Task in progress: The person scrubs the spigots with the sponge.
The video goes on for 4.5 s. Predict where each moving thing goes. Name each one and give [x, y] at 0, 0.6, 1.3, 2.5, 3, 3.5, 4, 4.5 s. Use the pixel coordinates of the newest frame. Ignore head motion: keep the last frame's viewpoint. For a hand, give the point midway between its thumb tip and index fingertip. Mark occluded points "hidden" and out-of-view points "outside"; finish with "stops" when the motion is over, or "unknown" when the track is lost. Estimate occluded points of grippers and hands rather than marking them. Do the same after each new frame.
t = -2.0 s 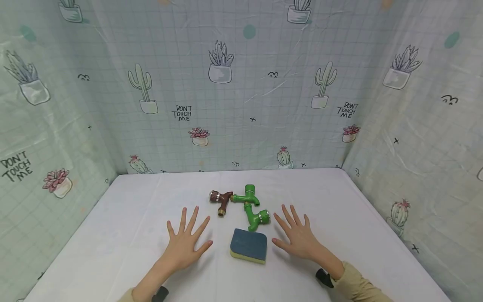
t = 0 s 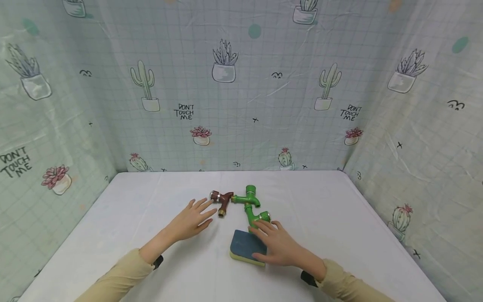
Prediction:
brown spigot: [224, 200] [224, 200] [226, 198] [226, 198] [227, 199] [226, 200] [224, 201] [208, 196]
blue and yellow sponge: [248, 247] [245, 247] [246, 246] [270, 241] [278, 232] stops
left hand: [212, 217] [219, 212] [225, 205] [224, 197] [225, 201] [221, 203] [220, 202] [210, 197]
right hand: [248, 243] [239, 246] [237, 248] [262, 240] [271, 232] stops

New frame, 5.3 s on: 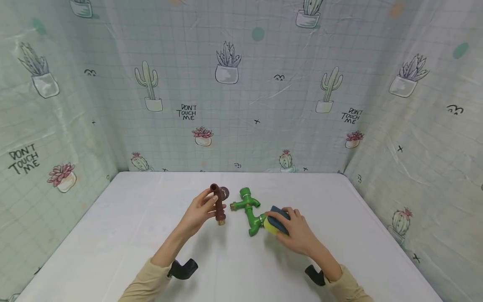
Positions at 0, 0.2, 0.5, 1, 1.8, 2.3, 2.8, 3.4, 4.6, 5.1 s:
brown spigot: [220, 199] [225, 203] [235, 209] [241, 223] [239, 235] [232, 229] [226, 221] [237, 232] [231, 229] [232, 229]
blue and yellow sponge: [278, 221] [274, 219] [264, 211] [255, 212] [253, 216] [245, 224] [244, 232] [259, 217] [252, 225] [256, 224]
left hand: [216, 193] [221, 196] [230, 203] [230, 209] [237, 214] [229, 215] [227, 215] [230, 217] [225, 216] [226, 217]
right hand: [270, 223] [265, 221] [252, 214] [244, 215] [241, 221] [232, 228] [231, 237] [248, 219] [240, 234] [242, 234]

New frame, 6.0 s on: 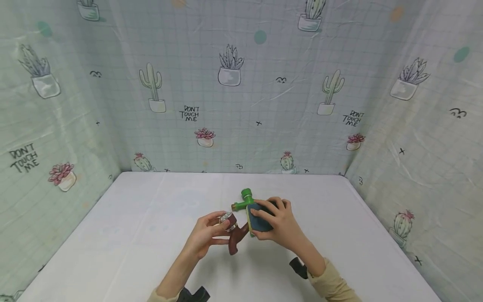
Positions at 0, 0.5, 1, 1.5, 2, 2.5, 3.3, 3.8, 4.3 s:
brown spigot: [235, 232] [234, 235] [232, 232] [229, 230] [226, 225] [230, 226] [242, 244] [240, 238] [240, 238]
blue and yellow sponge: [261, 218] [253, 224] [268, 208] [265, 220] [269, 230] [265, 217] [259, 219] [262, 216] [255, 215]
left hand: [228, 218] [230, 219] [226, 217] [221, 213] [217, 212] [221, 213] [247, 239] [240, 232] [243, 230]
right hand: [249, 222] [241, 230] [257, 211] [256, 227] [259, 237] [257, 224] [248, 226] [251, 221] [244, 221]

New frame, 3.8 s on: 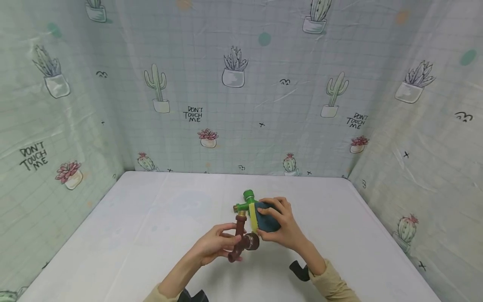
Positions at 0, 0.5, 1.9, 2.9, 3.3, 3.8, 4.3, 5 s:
brown spigot: [242, 239] [242, 239] [235, 227] [235, 228] [232, 223] [230, 215] [233, 220] [238, 221]
blue and yellow sponge: [265, 217] [257, 217] [254, 223] [256, 215] [251, 220] [258, 229] [258, 219] [266, 213]
left hand: [243, 234] [246, 231] [235, 219] [235, 219] [231, 214] [226, 210] [233, 213] [234, 214]
right hand: [254, 223] [247, 222] [242, 232] [243, 218] [239, 225] [247, 241] [247, 230] [256, 218]

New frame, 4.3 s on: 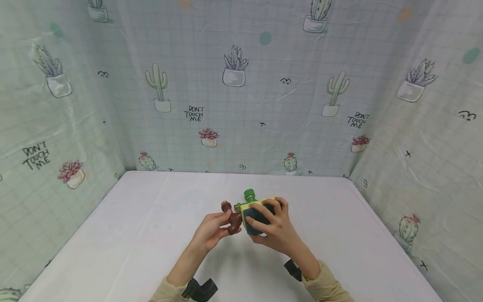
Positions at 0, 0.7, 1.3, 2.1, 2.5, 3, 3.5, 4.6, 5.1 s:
brown spigot: [234, 219] [239, 219] [242, 228] [240, 223] [237, 221] [239, 226] [242, 227] [243, 224] [240, 218]
blue and yellow sponge: [258, 217] [266, 211] [258, 213] [262, 213] [257, 217] [261, 215] [261, 214] [260, 210] [260, 209]
left hand: [233, 212] [235, 213] [243, 221] [241, 219] [241, 214] [242, 217] [240, 217] [235, 214] [231, 207]
right hand: [247, 229] [257, 217] [248, 219] [253, 219] [246, 222] [249, 219] [250, 218] [251, 211] [247, 213]

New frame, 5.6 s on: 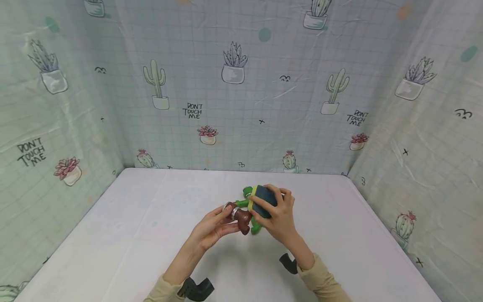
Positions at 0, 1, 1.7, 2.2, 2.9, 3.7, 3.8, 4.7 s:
brown spigot: [241, 217] [238, 208] [242, 209] [238, 210] [243, 218] [233, 216] [232, 216] [236, 225]
blue and yellow sponge: [263, 202] [256, 217] [264, 207] [266, 213] [263, 213] [261, 221] [262, 221] [263, 209]
left hand: [233, 207] [229, 212] [239, 218] [234, 212] [238, 218] [230, 208] [229, 208] [244, 227]
right hand: [249, 205] [242, 217] [252, 206] [251, 220] [251, 215] [251, 223] [251, 222] [251, 211]

